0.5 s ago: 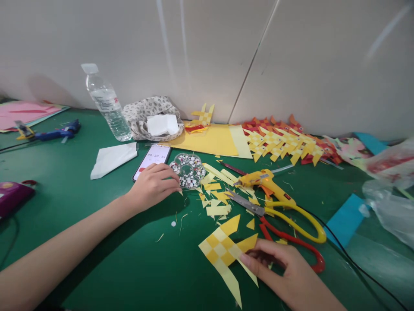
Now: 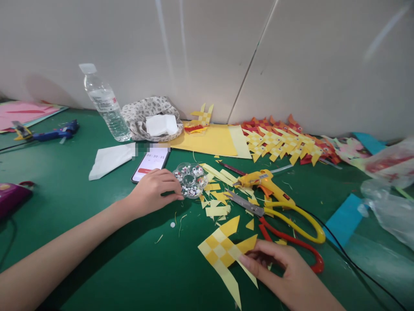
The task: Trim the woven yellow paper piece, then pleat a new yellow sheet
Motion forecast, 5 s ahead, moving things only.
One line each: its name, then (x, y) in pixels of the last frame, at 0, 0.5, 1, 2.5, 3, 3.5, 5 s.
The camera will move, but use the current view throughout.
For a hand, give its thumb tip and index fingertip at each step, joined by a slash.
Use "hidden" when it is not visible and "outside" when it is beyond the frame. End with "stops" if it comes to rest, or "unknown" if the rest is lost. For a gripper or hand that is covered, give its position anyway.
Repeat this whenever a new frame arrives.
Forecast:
woven yellow paper fish: (223, 250) (224, 249) (228, 233) (222, 234) stops
clear round box of googly eyes: (190, 181) (187, 184) (192, 190) (195, 187) (196, 192) (197, 195) (199, 196)
left hand: (183, 196)/(181, 196) (182, 201)/(180, 186) (189, 208)/(187, 171) (189, 207)/(187, 168) (192, 212)/(189, 171) (190, 215)/(191, 175) (191, 214)/(193, 175)
right hand: (238, 251)/(247, 270) (239, 250)/(250, 270) (245, 241)/(248, 239) (247, 232)/(248, 222) (247, 235)/(248, 224) (247, 234)/(246, 223) (245, 236)/(244, 228)

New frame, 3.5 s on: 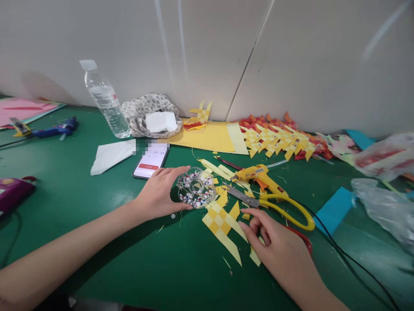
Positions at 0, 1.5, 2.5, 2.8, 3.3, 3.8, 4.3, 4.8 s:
right hand: (244, 223)/(243, 213) (241, 225)/(240, 218) (217, 194)/(216, 195) (211, 194)/(213, 195) (217, 203)/(209, 199) (220, 214)/(215, 217) (213, 195)/(212, 196) (213, 196)/(213, 196)

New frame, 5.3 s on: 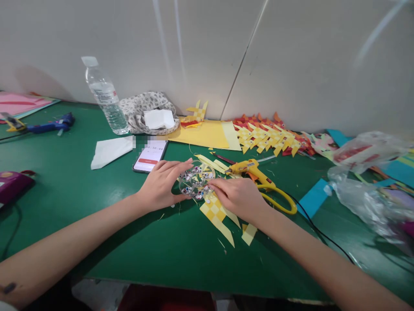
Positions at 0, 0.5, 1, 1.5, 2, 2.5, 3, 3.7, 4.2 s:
right hand: (213, 186)/(209, 184) (210, 186)/(213, 188) (214, 189)/(212, 186) (211, 194)/(207, 191) (202, 197)/(200, 197) (204, 189)/(203, 187) (204, 196)/(203, 201) (196, 199)/(193, 194) (194, 197)/(186, 179)

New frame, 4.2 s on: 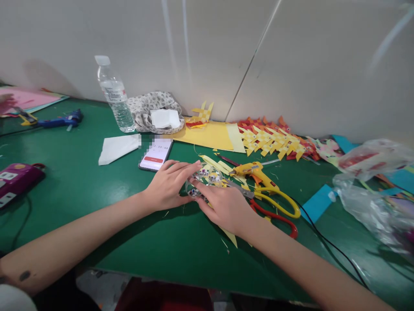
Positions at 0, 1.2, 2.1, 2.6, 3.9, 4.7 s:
right hand: (199, 197)/(191, 179) (205, 193)/(198, 179) (225, 188)/(215, 174) (224, 185)/(217, 180) (220, 180)/(219, 180) (221, 174)/(221, 175)

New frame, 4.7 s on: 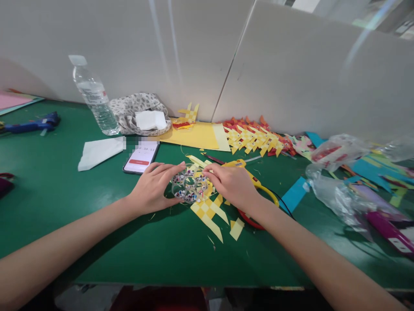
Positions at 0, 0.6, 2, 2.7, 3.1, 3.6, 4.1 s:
clear round box of googly eyes: (190, 185) (189, 185) (187, 180) (183, 174) stops
left hand: (182, 196)/(186, 167) (182, 196)/(187, 169) (182, 196)/(181, 163) (180, 182)/(183, 169) (189, 195)/(184, 193) (188, 199)/(191, 196) (187, 199)/(191, 196)
right hand: (206, 172)/(206, 173) (207, 177)/(209, 180) (199, 199)/(198, 199) (197, 196)/(198, 200) (192, 194)/(189, 193) (199, 199)/(196, 199) (198, 199)/(196, 199)

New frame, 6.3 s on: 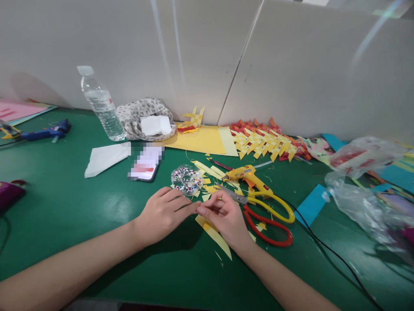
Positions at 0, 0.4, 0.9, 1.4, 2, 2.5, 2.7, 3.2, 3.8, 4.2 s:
left hand: (193, 210)/(199, 206) (195, 211)/(200, 208) (193, 211)/(198, 208) (192, 211)/(198, 208) (193, 210)/(198, 209) (192, 212)/(198, 210) (192, 213)/(199, 209) (193, 213)/(200, 210) stops
right hand: (199, 207)/(211, 204) (201, 207)/(216, 207) (199, 208)/(215, 209) (199, 209)/(215, 209) (199, 207)/(213, 205) (198, 211)/(211, 207) (197, 212)/(212, 210) (198, 211)/(213, 211) (198, 210)/(212, 212) (196, 216)/(211, 214)

